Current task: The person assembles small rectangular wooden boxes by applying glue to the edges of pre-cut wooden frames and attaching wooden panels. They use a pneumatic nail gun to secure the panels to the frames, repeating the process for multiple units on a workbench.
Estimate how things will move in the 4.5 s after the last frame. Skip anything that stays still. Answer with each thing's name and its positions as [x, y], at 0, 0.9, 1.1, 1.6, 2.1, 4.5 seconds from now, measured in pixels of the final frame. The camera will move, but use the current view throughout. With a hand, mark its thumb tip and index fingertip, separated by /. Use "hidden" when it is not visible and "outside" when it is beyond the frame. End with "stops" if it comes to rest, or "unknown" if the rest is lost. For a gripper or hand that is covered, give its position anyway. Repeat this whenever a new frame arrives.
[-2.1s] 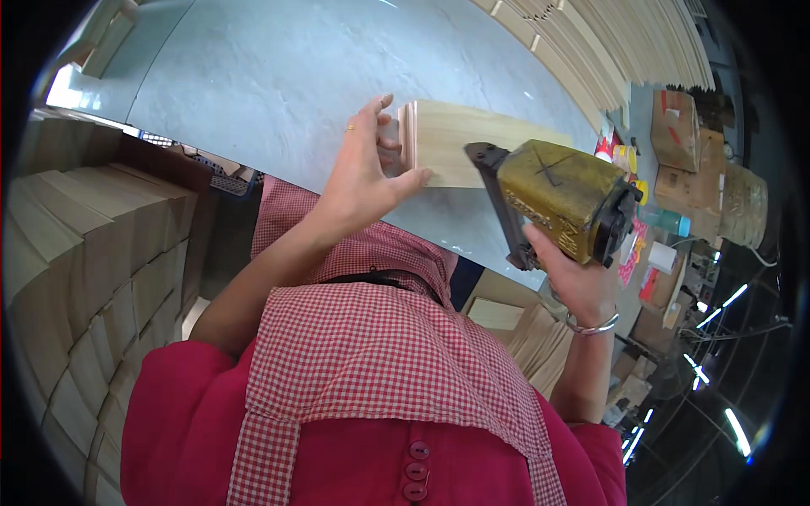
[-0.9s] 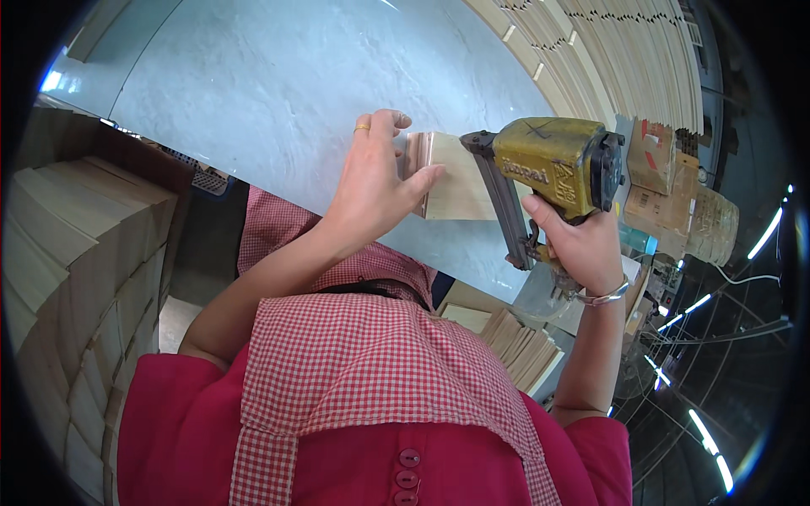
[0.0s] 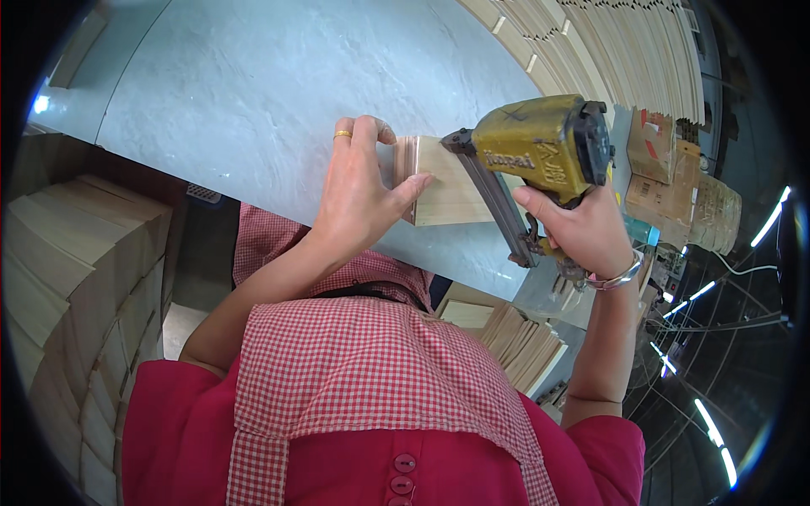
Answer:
yellow pneumatic nail gun: [534, 152] [593, 178] [592, 177] [603, 206] [554, 261] [559, 264]
rectangular wooden box with bottom panel: [453, 181] [479, 183] [480, 183] [482, 181] [335, 75] hidden
left hand: [421, 178]/[384, 142] [471, 214]/[487, 173] [472, 214]/[486, 175] [465, 214]/[493, 167] [267, 98]/[281, 88] unknown
right hand: [519, 195]/[531, 169] [565, 205]/[574, 185] [564, 203]/[572, 184] [575, 221]/[583, 213] [542, 277]/[562, 265] [544, 120]/[563, 102]

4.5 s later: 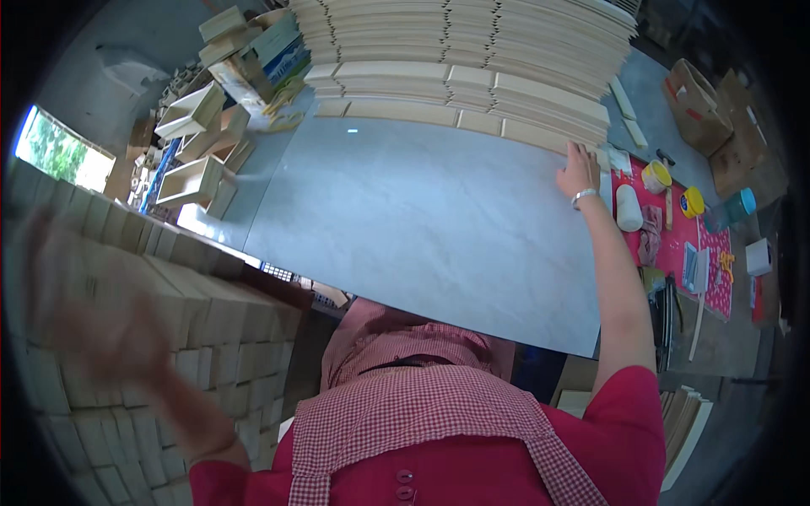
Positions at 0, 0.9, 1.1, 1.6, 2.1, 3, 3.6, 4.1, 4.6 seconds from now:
notched wooden strip that folds into a frame: [458, 120] [451, 134] [454, 144] [477, 157] [445, 202] [443, 220] stops
left hand: [100, 247]/[53, 229] [352, 142]/[362, 115] [342, 121]/[362, 96] [341, 166]/[349, 162] [367, 207]/[373, 190] [369, 263]/[367, 196] [366, 251]/[369, 199] [371, 253]/[369, 203] [370, 257]/[368, 203]
right hand: [564, 166]/[567, 139] [573, 185]/[569, 158] [581, 201]/[585, 175] [557, 219]/[559, 203] [450, 246]/[459, 234] [422, 251]/[434, 243] [357, 246]/[381, 243] [372, 253]/[356, 247] [480, 241]/[490, 216]

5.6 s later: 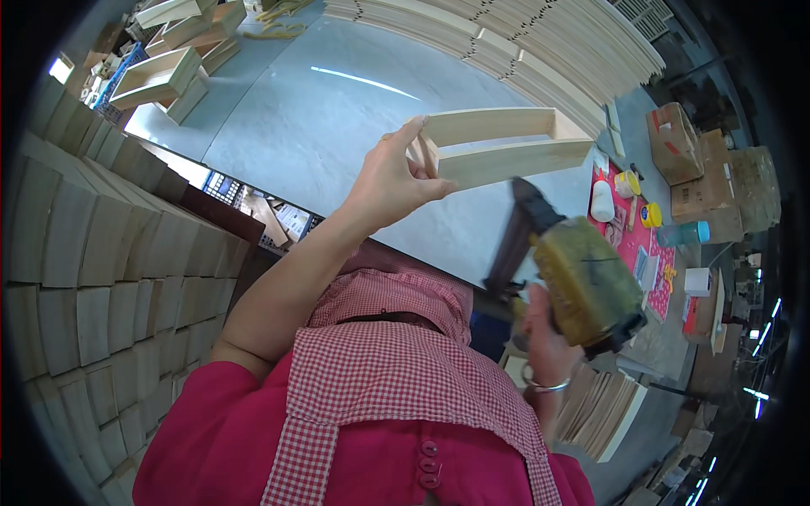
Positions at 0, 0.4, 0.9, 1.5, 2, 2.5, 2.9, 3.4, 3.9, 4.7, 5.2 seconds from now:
yellow pneumatic nail gun: [576, 278] [536, 268] [534, 269] [614, 260] [650, 18] outside outside outside [673, 78] [606, 270] [610, 274]
notched wooden strip that folds into a frame: [500, 144] [514, 148] [513, 151] [453, 100] [435, 82] [433, 86] [434, 85] [436, 86] [429, 82] [417, 166] [426, 162]
left hand: [444, 187]/[419, 124] [454, 199]/[429, 127] [451, 201]/[429, 129] [441, 82]/[437, 4] [466, 61]/[460, 2] [465, 70]/[465, 8] [467, 69]/[464, 7] [470, 71]/[473, 9] [454, 72]/outside [331, 109]/[334, 133] [345, 134]/[332, 141]
right hand: [533, 289]/[542, 288] [475, 289]/[494, 266] [476, 290]/[491, 268] [561, 281]/[572, 260] [627, 80]/[635, 41] [576, 36]/[584, 12] [568, 31]/[583, 19] [573, 26]/[598, 15] [651, 113]/[669, 92] [599, 270]/[613, 265] [595, 181]/[599, 179]

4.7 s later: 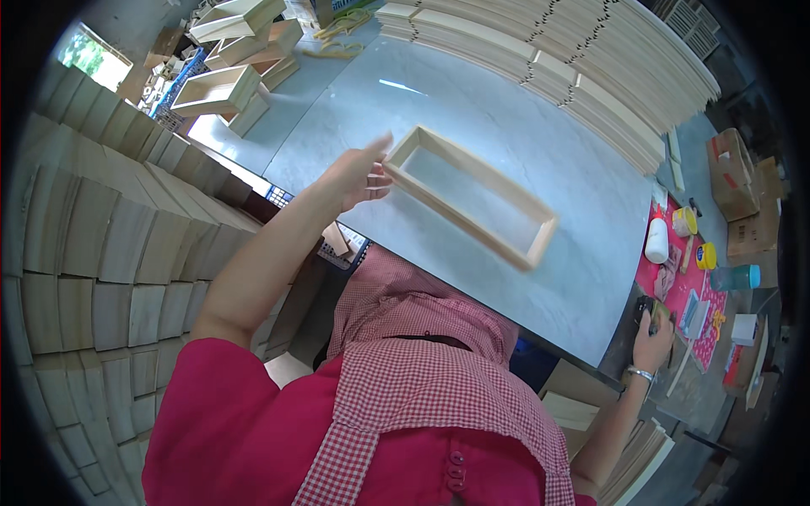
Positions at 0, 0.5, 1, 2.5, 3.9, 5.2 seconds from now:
yellow pneumatic nail gun: [651, 316] [653, 321] [653, 321] [673, 323] [514, 195] [646, 308]
notched wooden strip that folds into a frame: [471, 196] [479, 192] [480, 192] [471, 168] [393, 183] [422, 200]
left hand: [386, 136]/[390, 159] [399, 161]/[388, 166] [416, 151]/[407, 152] [506, 139]/[494, 123] [485, 225]/[463, 195] [446, 248]/[450, 225]
right hand: [646, 313]/[660, 308] [650, 218]/[655, 215] [552, 213]/[564, 200] [660, 336]/[669, 337] [550, 238]/[552, 209] [642, 333]/[662, 313]

